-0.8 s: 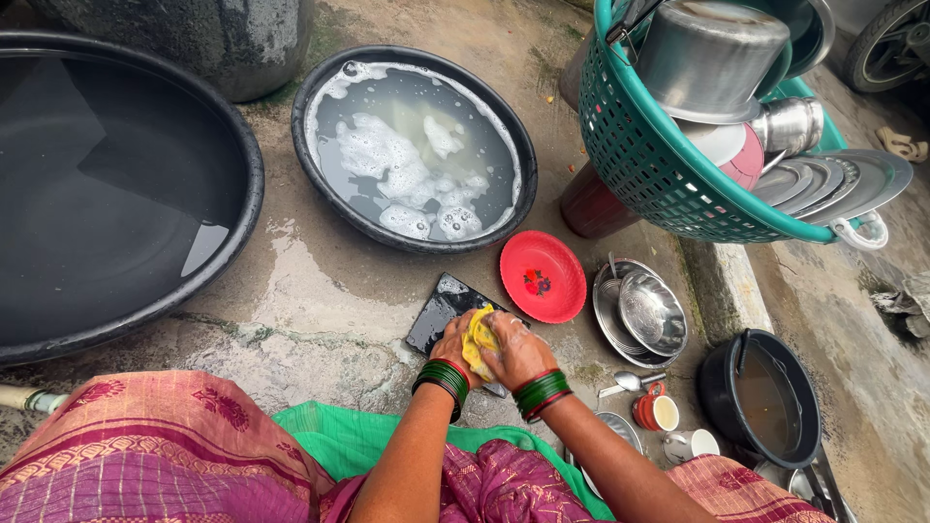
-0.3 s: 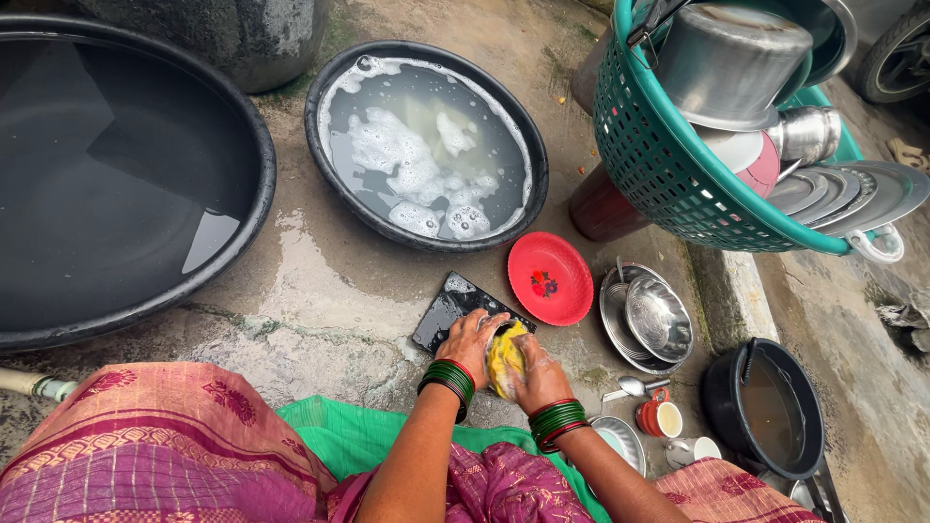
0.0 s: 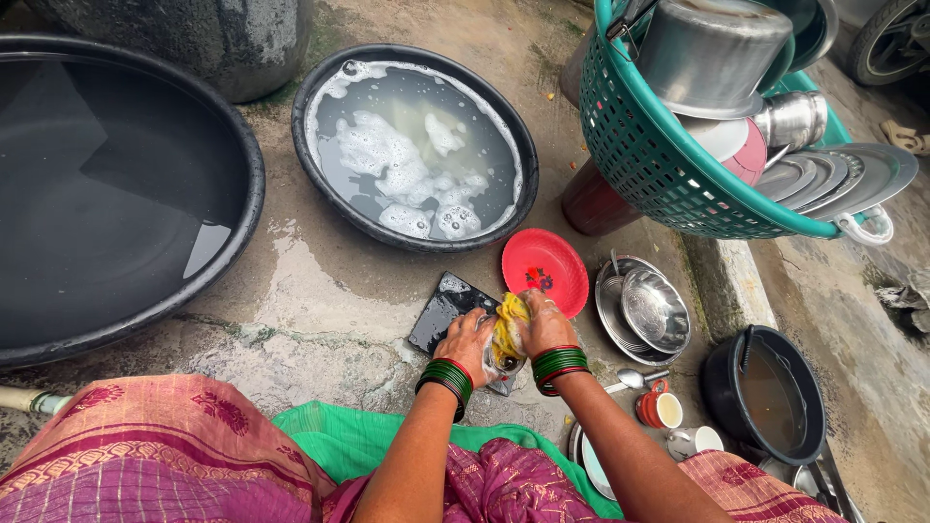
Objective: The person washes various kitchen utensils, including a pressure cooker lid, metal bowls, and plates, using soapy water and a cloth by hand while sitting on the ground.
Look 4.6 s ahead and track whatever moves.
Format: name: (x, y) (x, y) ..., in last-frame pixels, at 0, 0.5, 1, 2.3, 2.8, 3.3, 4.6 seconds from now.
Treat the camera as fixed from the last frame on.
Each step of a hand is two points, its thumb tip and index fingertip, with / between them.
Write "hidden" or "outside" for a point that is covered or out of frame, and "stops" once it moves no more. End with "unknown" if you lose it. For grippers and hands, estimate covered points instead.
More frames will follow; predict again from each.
right hand: (516, 323)/(524, 300) (513, 313)/(527, 300) (532, 346)/(533, 321) (510, 340)/(513, 317) (529, 337)/(528, 314) (541, 348)/(539, 323) (518, 348)/(514, 327)

